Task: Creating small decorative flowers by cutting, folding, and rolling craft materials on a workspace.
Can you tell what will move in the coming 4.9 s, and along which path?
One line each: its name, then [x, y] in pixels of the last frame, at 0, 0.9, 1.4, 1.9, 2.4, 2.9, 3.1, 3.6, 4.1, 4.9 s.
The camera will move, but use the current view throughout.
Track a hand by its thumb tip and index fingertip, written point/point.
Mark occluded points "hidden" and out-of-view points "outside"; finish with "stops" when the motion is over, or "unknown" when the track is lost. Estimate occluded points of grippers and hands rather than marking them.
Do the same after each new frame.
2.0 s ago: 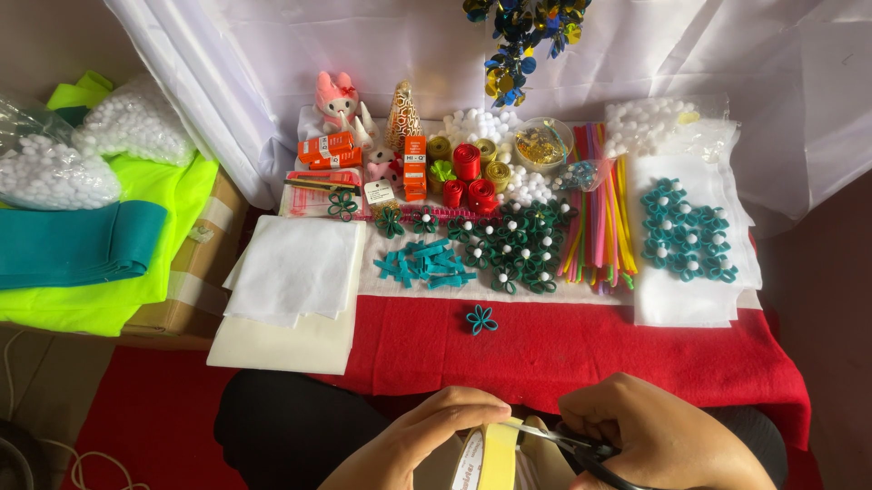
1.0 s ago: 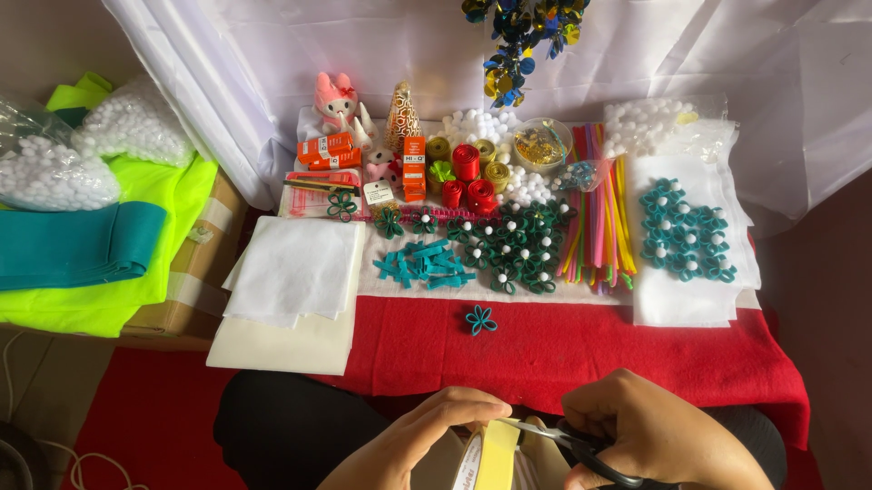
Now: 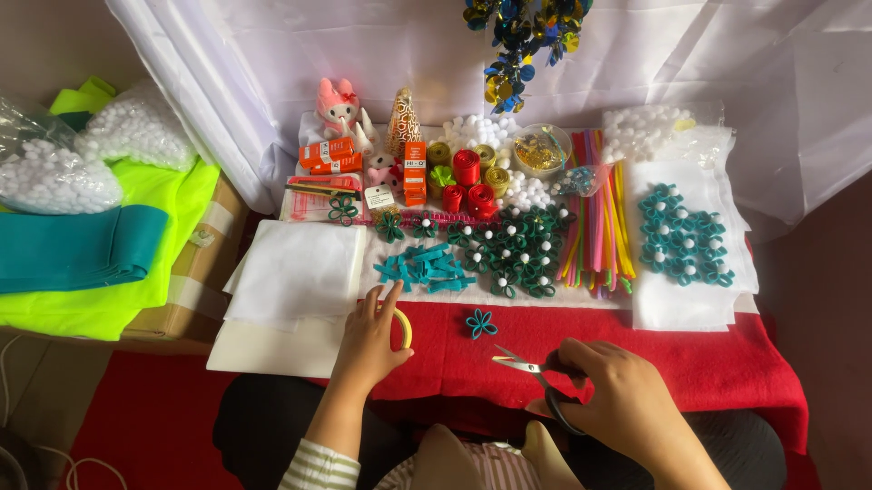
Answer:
roll of yellow tape: [399, 331] [380, 333] stops
black-handled scissors: [542, 374] [534, 384] [521, 415] [518, 422] [516, 419] [517, 419] [516, 419] [510, 388] [538, 335] [545, 325]
small strip of yellow tape: [503, 358] [493, 368] [484, 356] [482, 361] [484, 365] [483, 363] [482, 363] [468, 349] [455, 344] [495, 364]
left hand: [412, 352]/[400, 283] [480, 367]/[481, 373] [473, 369]/[481, 367] [473, 371]/[480, 372] [470, 368]/[480, 371] [470, 366]/[480, 369] [469, 368]/[479, 370] [463, 362]/[467, 356] [449, 360]/[456, 350] [476, 380]/[490, 371]
right hand: [531, 409]/[558, 375] [538, 412]/[549, 381] [498, 448]/[516, 436] [494, 453]/[510, 438] [492, 448]/[515, 437] [492, 447]/[518, 436] [493, 447]/[518, 437] [488, 411]/[527, 409] [537, 356]/[555, 329] [513, 385]/[502, 363]

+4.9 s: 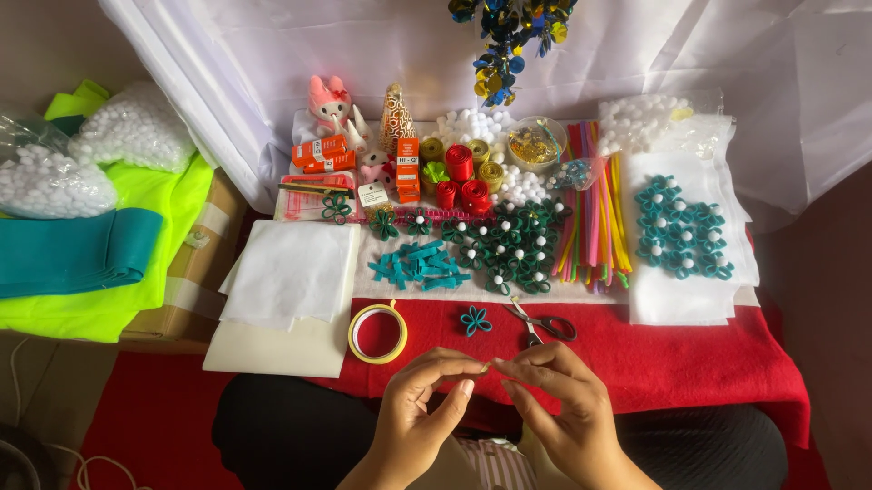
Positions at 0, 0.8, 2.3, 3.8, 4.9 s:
left hand: [470, 380]/[484, 371] [477, 380]/[488, 377] [480, 373]/[485, 360] [482, 343]/[481, 311] [476, 333]/[478, 322]
right hand: [508, 384]/[496, 361] [500, 393]/[490, 379] [499, 371]/[499, 373] [499, 337]/[501, 331] [492, 325]/[491, 322]

